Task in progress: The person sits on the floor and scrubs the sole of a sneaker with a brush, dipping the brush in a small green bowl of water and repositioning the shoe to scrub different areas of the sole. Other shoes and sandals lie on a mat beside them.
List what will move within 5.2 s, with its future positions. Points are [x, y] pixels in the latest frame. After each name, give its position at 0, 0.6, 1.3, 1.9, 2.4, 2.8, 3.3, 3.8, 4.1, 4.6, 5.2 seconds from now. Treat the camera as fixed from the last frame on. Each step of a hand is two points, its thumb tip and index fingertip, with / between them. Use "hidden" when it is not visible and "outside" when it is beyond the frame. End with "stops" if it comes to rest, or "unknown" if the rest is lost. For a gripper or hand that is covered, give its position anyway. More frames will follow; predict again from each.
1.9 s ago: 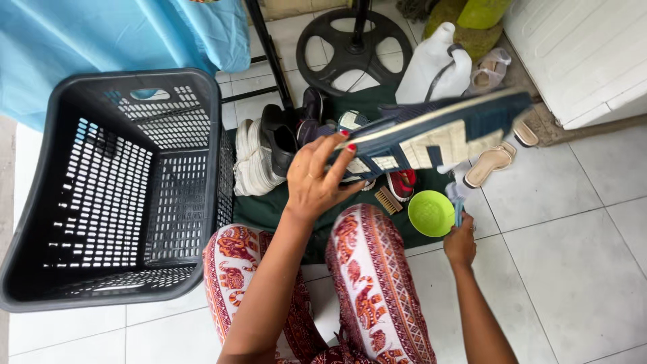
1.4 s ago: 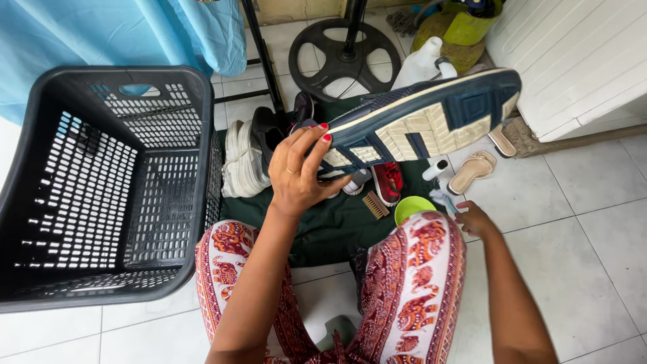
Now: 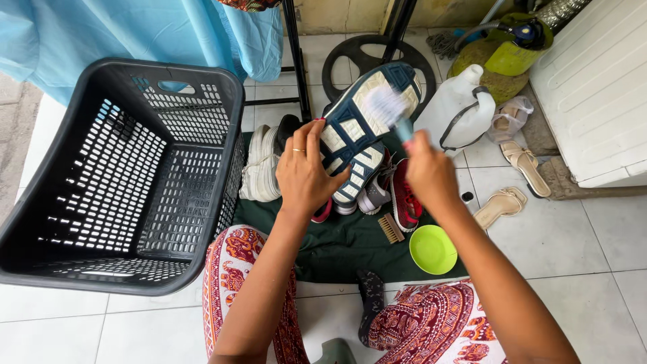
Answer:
navy sneaker with cream tread: [364, 115] [374, 130] [368, 124] [369, 126] [365, 125] [361, 123] [367, 121] [367, 111] [364, 111] [362, 113] [430, 130]
blue-handled scrub brush with white bristles: [396, 118] [420, 112] [358, 163] [434, 117] [415, 117] [378, 135] [416, 115] [433, 113] [347, 174] [362, 159] [504, 118]
left hand: [346, 167]/[320, 122] [355, 175]/[337, 130] [348, 172]/[328, 128] [350, 172]/[329, 128] [347, 173]/[323, 129] [343, 171]/[318, 126] [347, 172]/[327, 129] [346, 165]/[323, 124] [338, 166]/[316, 123] [341, 170]/[320, 123] [379, 199]/[355, 144]
right hand: [409, 147]/[414, 149] [422, 139]/[426, 139] [377, 182]/[387, 181] [434, 143]/[439, 145] [417, 144]/[423, 143] [388, 163]/[397, 160] [418, 146]/[420, 145] [434, 141]/[442, 143] [368, 190]/[378, 184] [379, 182]/[390, 178] [501, 114]/[468, 114]

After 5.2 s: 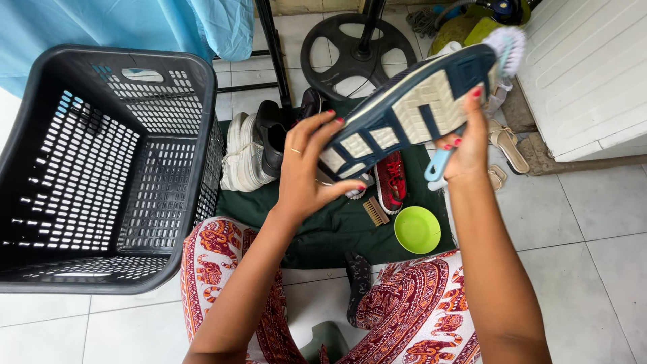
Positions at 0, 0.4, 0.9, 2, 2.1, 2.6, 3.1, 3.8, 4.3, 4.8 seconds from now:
navy sneaker with cream tread: [407, 111] [418, 109] [416, 107] [349, 88] [349, 91] [355, 92] [349, 96] [344, 92] [350, 94] [342, 90]
blue-handled scrub brush with white bristles: [480, 96] [498, 91] [500, 84] [386, 109] [412, 95] [430, 91] [422, 93] [331, 159] [316, 174] [334, 155]
left hand: [359, 184]/[332, 129] [321, 142]/[349, 148] [304, 137]/[356, 147] [285, 126]/[320, 125] [292, 129]/[326, 128] [296, 129]/[329, 129] [296, 130]/[327, 130] [283, 125]/[318, 125] [287, 126]/[322, 124] [279, 126]/[314, 126]
right hand: [478, 92]/[445, 93] [482, 94]/[460, 95] [494, 93]/[468, 92] [391, 132]/[398, 131] [405, 121]/[411, 125] [422, 114]/[425, 123] [411, 119]/[412, 124] [343, 177]/[351, 166] [334, 184]/[340, 168] [352, 169]/[362, 163]

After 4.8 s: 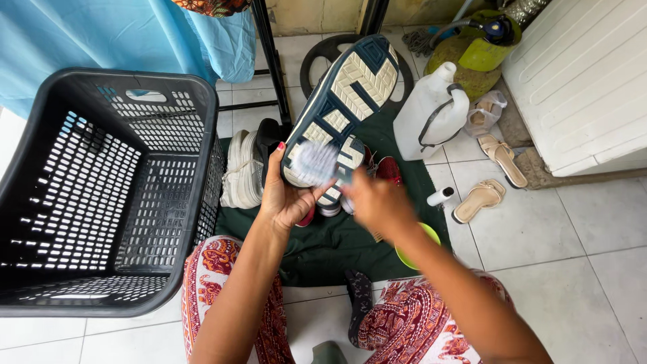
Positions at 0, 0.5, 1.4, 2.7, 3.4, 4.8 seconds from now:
navy sneaker with cream tread: [341, 109] [342, 113] [336, 108] [353, 116] [342, 108] [357, 112]
blue-handled scrub brush with white bristles: [334, 172] [347, 157] [325, 183] [435, 104] [340, 155] [416, 121]
left hand: [280, 145]/[314, 144] [285, 147]/[320, 148] [277, 141]/[315, 144] [293, 151]/[326, 152] [281, 144]/[319, 145] [297, 149]/[333, 151]
right hand: [351, 186]/[362, 180] [358, 173]/[371, 169] [342, 195]/[354, 186] [429, 123]/[429, 131] [350, 182]/[355, 180] [417, 146]/[420, 152]

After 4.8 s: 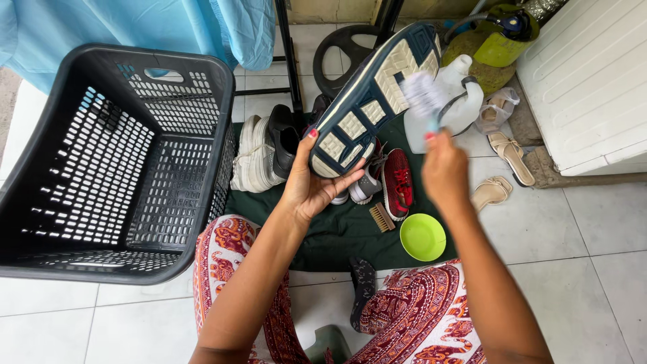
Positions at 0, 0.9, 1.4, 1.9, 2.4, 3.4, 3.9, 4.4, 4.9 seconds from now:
navy sneaker with cream tread: [372, 99] [376, 103] [366, 96] [360, 96] [362, 95] [354, 104] [355, 104] [352, 103] [360, 101]
blue-handled scrub brush with white bristles: [430, 111] [399, 124] [354, 161] [345, 170] [347, 165] [376, 126] [358, 152] [346, 160] [331, 187]
left hand: [311, 133]/[345, 137] [314, 134]/[347, 140] [305, 131]/[337, 133] [297, 131]/[329, 130] [295, 131]/[331, 135] [296, 141]/[329, 142] [300, 141]/[331, 140] [298, 143]/[326, 142] [307, 145]/[335, 143]
right hand: [429, 137]/[431, 142] [411, 144]/[412, 143] [371, 174]/[381, 170] [358, 184]/[368, 179] [360, 178]/[369, 174] [383, 149]/[386, 152] [366, 168]/[372, 164] [359, 178]/[365, 176] [354, 190]/[361, 182]

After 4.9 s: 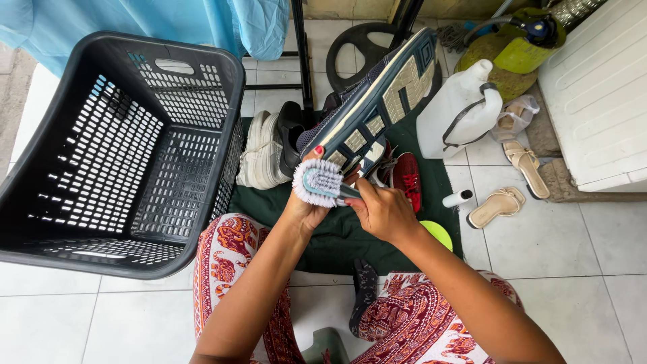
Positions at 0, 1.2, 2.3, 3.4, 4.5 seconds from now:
navy sneaker with cream tread: [372, 103] [375, 113] [374, 111] [367, 105] [379, 115]
blue-handled scrub brush with white bristles: [337, 189] [429, 121] [330, 195] [344, 183] [439, 119]
left hand: [315, 146]/[344, 145] [314, 146]/[348, 150] [309, 143]/[344, 144] [300, 141]/[340, 146] [314, 147]/[351, 154]
right hand: [361, 194]/[368, 186] [425, 143]/[428, 149] [352, 204]/[361, 188] [367, 192]/[380, 190] [437, 138]/[434, 140]

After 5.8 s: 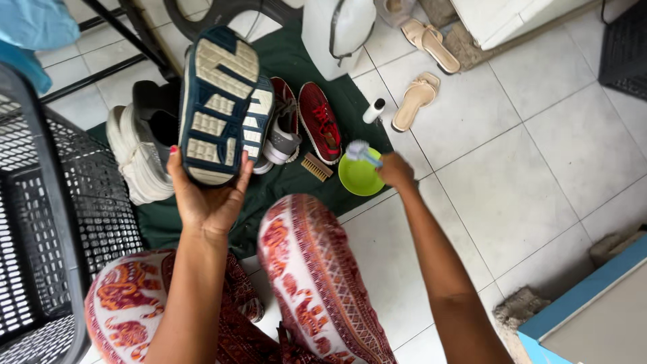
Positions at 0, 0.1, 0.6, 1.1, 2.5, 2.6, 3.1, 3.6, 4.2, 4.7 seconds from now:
navy sneaker with cream tread: [218, 104] [213, 106] [212, 101] [207, 75] [189, 75] [194, 75] [213, 78] [235, 78] [243, 80] [238, 82]
blue-handled scrub brush with white bristles: [368, 157] [365, 172] [370, 180] [381, 171] [211, 143] [226, 105] [255, 52] [301, 10] [310, 17] [296, 38]
left hand: [171, 148]/[212, 134] [165, 154]/[205, 139] [162, 151]/[207, 136] [155, 136]/[210, 119] [139, 140]/[188, 121] [146, 141]/[199, 128] [162, 139]/[215, 127] [179, 143]/[229, 132] [189, 136]/[238, 128] [185, 140]/[233, 130]
right hand: [373, 168]/[376, 164] [369, 182]/[374, 177] [374, 191]/[379, 188] [375, 184]/[382, 184] [247, 150]/[255, 143] [260, 113]/[269, 108] [286, 77]/[285, 74] [314, 51]/[318, 50] [318, 53]/[326, 55] [310, 75]/[315, 72]

